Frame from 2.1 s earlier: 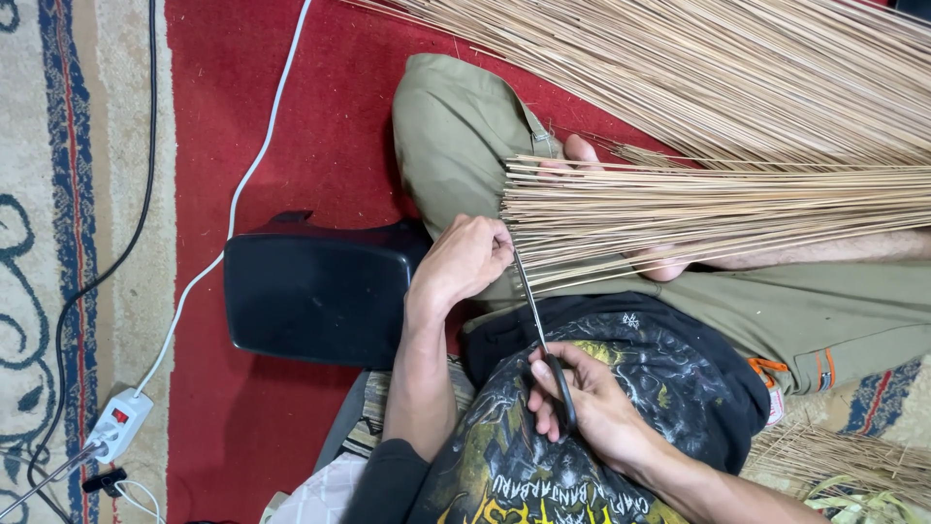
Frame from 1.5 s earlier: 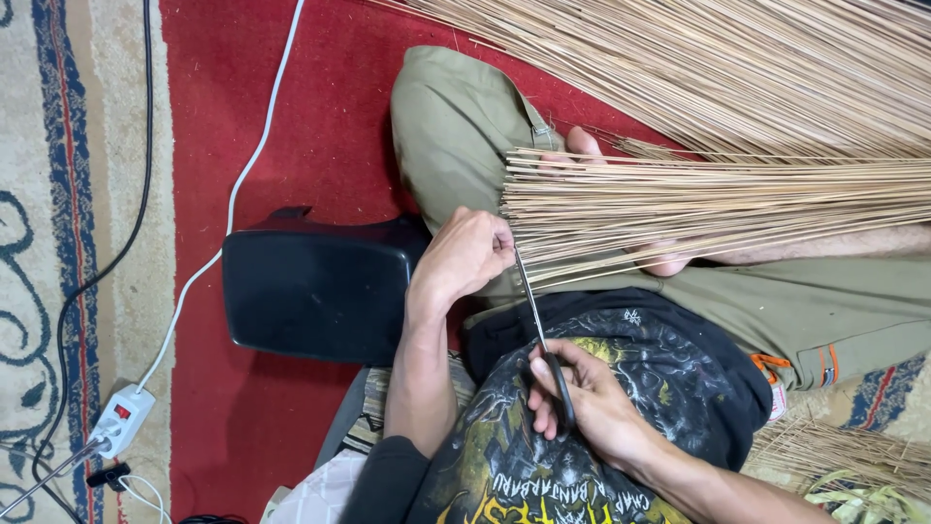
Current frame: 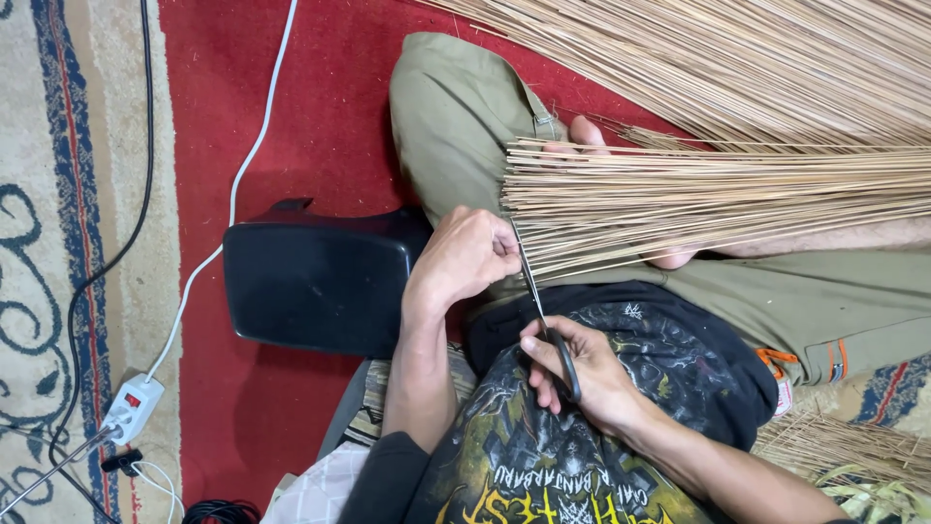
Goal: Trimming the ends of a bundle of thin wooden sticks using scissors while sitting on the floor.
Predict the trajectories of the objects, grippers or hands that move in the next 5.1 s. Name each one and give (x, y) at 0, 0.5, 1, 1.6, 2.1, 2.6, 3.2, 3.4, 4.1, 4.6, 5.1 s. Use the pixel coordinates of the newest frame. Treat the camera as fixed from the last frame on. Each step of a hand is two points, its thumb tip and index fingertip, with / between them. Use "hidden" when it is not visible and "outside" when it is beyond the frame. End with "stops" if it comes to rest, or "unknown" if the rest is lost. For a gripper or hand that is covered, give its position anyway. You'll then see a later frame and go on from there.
black-handled scissors: (543, 322) (546, 322) (546, 315) (546, 318) (544, 309) (544, 312) (547, 313) (545, 309) (543, 303) (543, 308) (541, 314)
left hand: (512, 257)/(516, 264) (514, 260)/(518, 265) (524, 265)/(520, 268) (521, 259)/(517, 263) (520, 262)/(511, 273) (516, 250)/(512, 264) (529, 223)/(519, 248) (528, 206)/(522, 245) (534, 175)/(524, 222) (523, 174)/(515, 230) (512, 183)/(514, 224)
right hand: (524, 345)/(520, 340) (525, 353)/(523, 346) (522, 337)/(523, 336) (521, 348)/(524, 341) (517, 329)/(524, 332) (520, 332)/(526, 335) (523, 336)/(531, 336) (521, 333)/(528, 333) (516, 322)/(524, 318) (517, 329)/(524, 323) (517, 332)/(520, 324)

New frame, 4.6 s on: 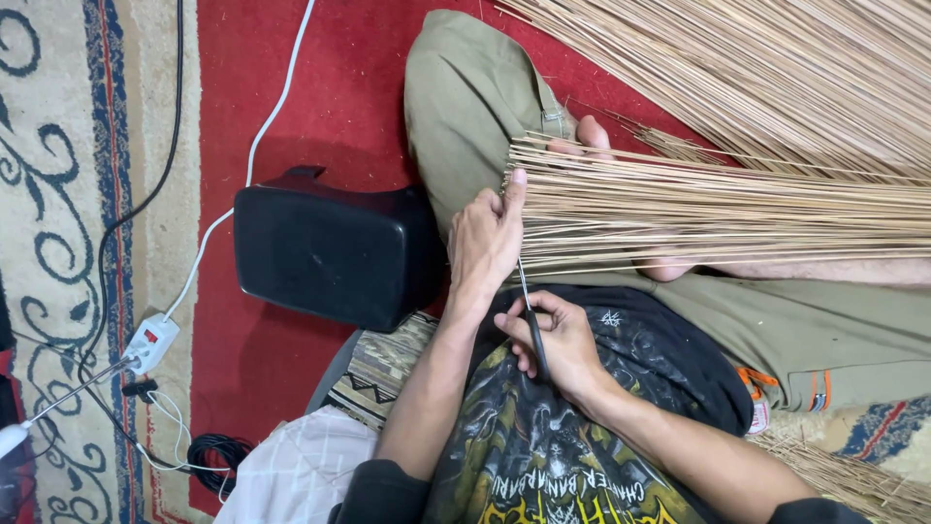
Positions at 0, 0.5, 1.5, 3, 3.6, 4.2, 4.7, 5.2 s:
black-handled scissors: (527, 303) (525, 309) (522, 309) (747, 105) (764, 97) (710, 191) (555, 352) (515, 333)
left hand: (518, 171)/(510, 223) (510, 176)/(512, 216) (442, 171)/(465, 206) (665, 146)/(669, 143) (700, 103)/(681, 127) (503, 191)/(487, 209) (497, 265)/(497, 233) (501, 250)/(500, 236)
right hand: (498, 320)/(507, 315) (499, 323)/(504, 315) (495, 336)/(502, 326) (711, 122)/(733, 114) (721, 114)/(741, 109) (662, 238)/(688, 191) (544, 381)/(534, 371) (508, 358)/(501, 358)

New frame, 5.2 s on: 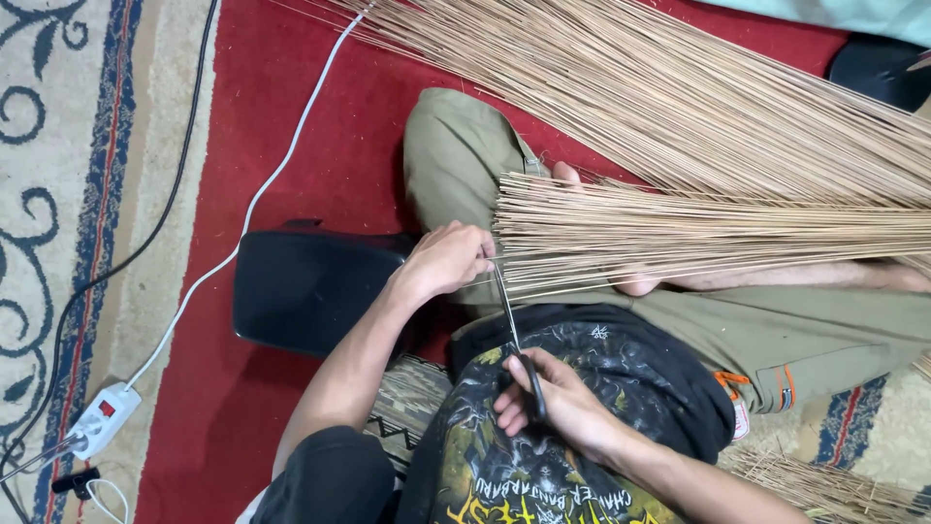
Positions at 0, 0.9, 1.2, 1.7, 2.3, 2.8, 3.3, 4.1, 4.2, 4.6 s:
black-handled scissors: (515, 341) (510, 341) (509, 336) (508, 329) (511, 325) (507, 330) (541, 268) (688, 165) (694, 162) (697, 148)
left hand: (495, 269)/(491, 259) (495, 261)/(487, 264) (493, 263)/(490, 260) (495, 265)/(494, 264) (495, 264)/(493, 264) (483, 262)/(479, 261) (498, 204)/(504, 204) (647, 192)/(656, 189) (651, 191)/(661, 185) (632, 177)/(648, 171)
right hand: (512, 362)/(502, 369) (503, 358)/(498, 363) (501, 354)/(497, 356) (500, 348)/(494, 350) (501, 341)/(498, 344) (497, 350)/(492, 353) (533, 306)/(533, 271) (651, 193)/(670, 172) (657, 190)/(678, 169) (671, 172)/(686, 156)

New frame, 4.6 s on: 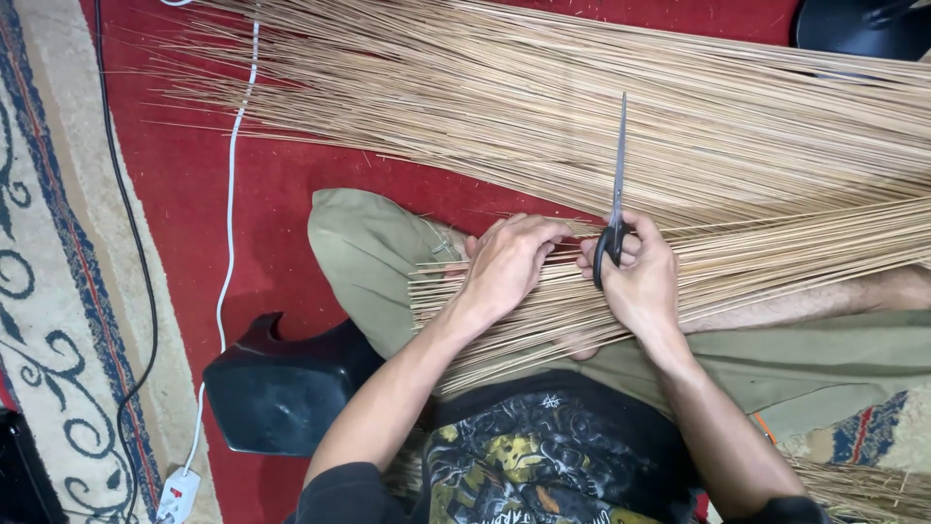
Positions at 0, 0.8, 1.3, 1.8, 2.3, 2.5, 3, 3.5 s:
black-handled scissors: (615, 211) (629, 236) (483, 471) (440, 446) (436, 435) (436, 429) stops
left hand: (553, 248)/(568, 239) (514, 276)/(521, 251) (374, 328)/(375, 324) (404, 345)/(406, 340) (417, 341)/(414, 340) stops
right hand: (587, 248)/(606, 219) (588, 269)/(612, 237) (475, 509)/(470, 493) (430, 470)/(438, 469) (426, 454)/(430, 453) (424, 448)/(429, 448) (424, 443)/(431, 442) (430, 447)/(435, 442)

